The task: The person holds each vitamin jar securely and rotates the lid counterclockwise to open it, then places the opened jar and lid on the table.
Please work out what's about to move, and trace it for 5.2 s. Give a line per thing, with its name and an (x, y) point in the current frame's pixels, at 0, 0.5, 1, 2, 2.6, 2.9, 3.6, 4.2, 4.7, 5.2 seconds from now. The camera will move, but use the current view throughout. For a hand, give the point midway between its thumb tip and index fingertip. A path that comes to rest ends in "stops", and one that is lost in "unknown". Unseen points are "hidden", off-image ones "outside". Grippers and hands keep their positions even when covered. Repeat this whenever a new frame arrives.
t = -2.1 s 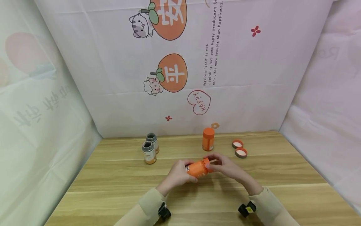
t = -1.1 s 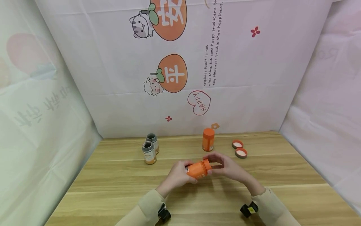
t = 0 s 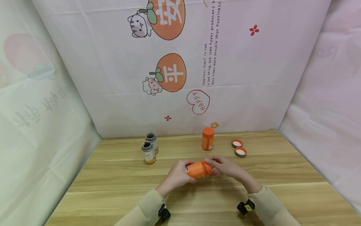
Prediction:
right hand: (209, 162) (209, 163) (209, 166) (213, 171) (209, 160) (210, 161) (210, 164) (210, 164) (212, 164) (213, 162)

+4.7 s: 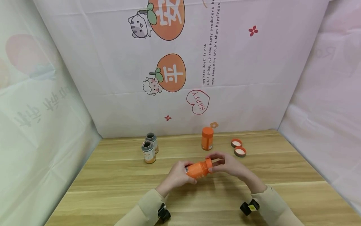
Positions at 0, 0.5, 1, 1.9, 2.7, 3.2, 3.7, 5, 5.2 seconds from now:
orange vitamin jar: (196, 170) (196, 168) (193, 166) (187, 165) (182, 165) (179, 165) (174, 165) (165, 164) (163, 164)
orange jar lid: (209, 165) (210, 163) (211, 162) (213, 162) (216, 163) (219, 163) (222, 162) (235, 165) (237, 164)
left hand: (200, 174) (199, 173) (197, 171) (192, 168) (189, 166) (184, 166) (180, 164) (171, 163) (169, 164)
right hand: (211, 164) (212, 161) (214, 160) (216, 161) (218, 162) (220, 162) (223, 161) (236, 164) (238, 164)

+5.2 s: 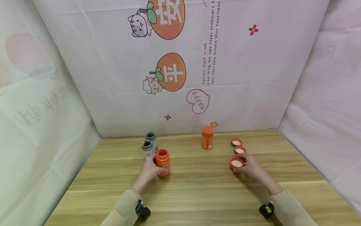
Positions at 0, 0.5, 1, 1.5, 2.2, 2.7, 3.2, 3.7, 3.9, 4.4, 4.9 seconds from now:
orange vitamin jar: (163, 163) (159, 163) (155, 164) (151, 164) (147, 163) stops
orange jar lid: (237, 164) (241, 163) (243, 163) stops
left hand: (169, 163) (165, 163) (161, 164) (157, 165) (152, 164) (150, 165) (150, 165) (150, 165) (150, 165) (150, 165) (146, 169)
right hand: (238, 164) (242, 163) (245, 162) (247, 162) (248, 162) (249, 161) (249, 161) (249, 160) (249, 160) (250, 161) (254, 163)

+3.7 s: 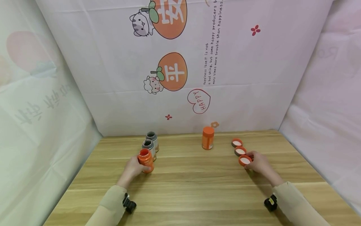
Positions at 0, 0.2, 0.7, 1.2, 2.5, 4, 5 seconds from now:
left hand: (151, 165) (151, 164) (150, 165) (147, 168) (158, 178) (186, 164) (198, 151)
right hand: (250, 161) (250, 161) (251, 162) (254, 164) (251, 170) (228, 162) (223, 156)

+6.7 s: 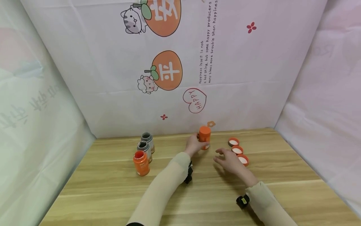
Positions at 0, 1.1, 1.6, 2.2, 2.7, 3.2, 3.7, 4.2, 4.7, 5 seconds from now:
light orange vitamin jar: (204, 141) (201, 142) (198, 146) (194, 146) (193, 147) (192, 151) (191, 155) (192, 160) (193, 165) (194, 167)
orange jar lid: (205, 131) (202, 133) (199, 136) (198, 137) (197, 139) (198, 142) (198, 147) (200, 153) (203, 157) (203, 159)
left hand: (209, 139) (206, 140) (203, 145) (200, 146) (198, 149) (198, 152) (196, 157) (197, 163) (199, 168) (200, 169)
right hand: (218, 154) (217, 154) (216, 155) (213, 152) (211, 150) (210, 149) (207, 150) (204, 149) (200, 154) (200, 157)

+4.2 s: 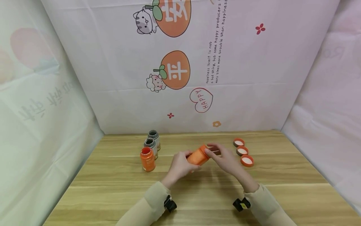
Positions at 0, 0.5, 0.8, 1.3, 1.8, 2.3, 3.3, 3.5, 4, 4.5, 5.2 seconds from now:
light orange vitamin jar: (197, 158) (198, 163) (199, 165) (199, 167) (200, 168) (200, 169) (200, 169) (200, 169) (199, 169) stops
orange jar lid: (205, 151) (208, 155) (209, 157) (209, 159) (210, 160) stops
left hand: (202, 161) (204, 166) (205, 167) (206, 169) (207, 171) (207, 173) (207, 173) (206, 173) (206, 173) stops
right hand: (209, 148) (205, 152) (205, 155) (206, 157) (207, 160) (208, 161) (208, 160) stops

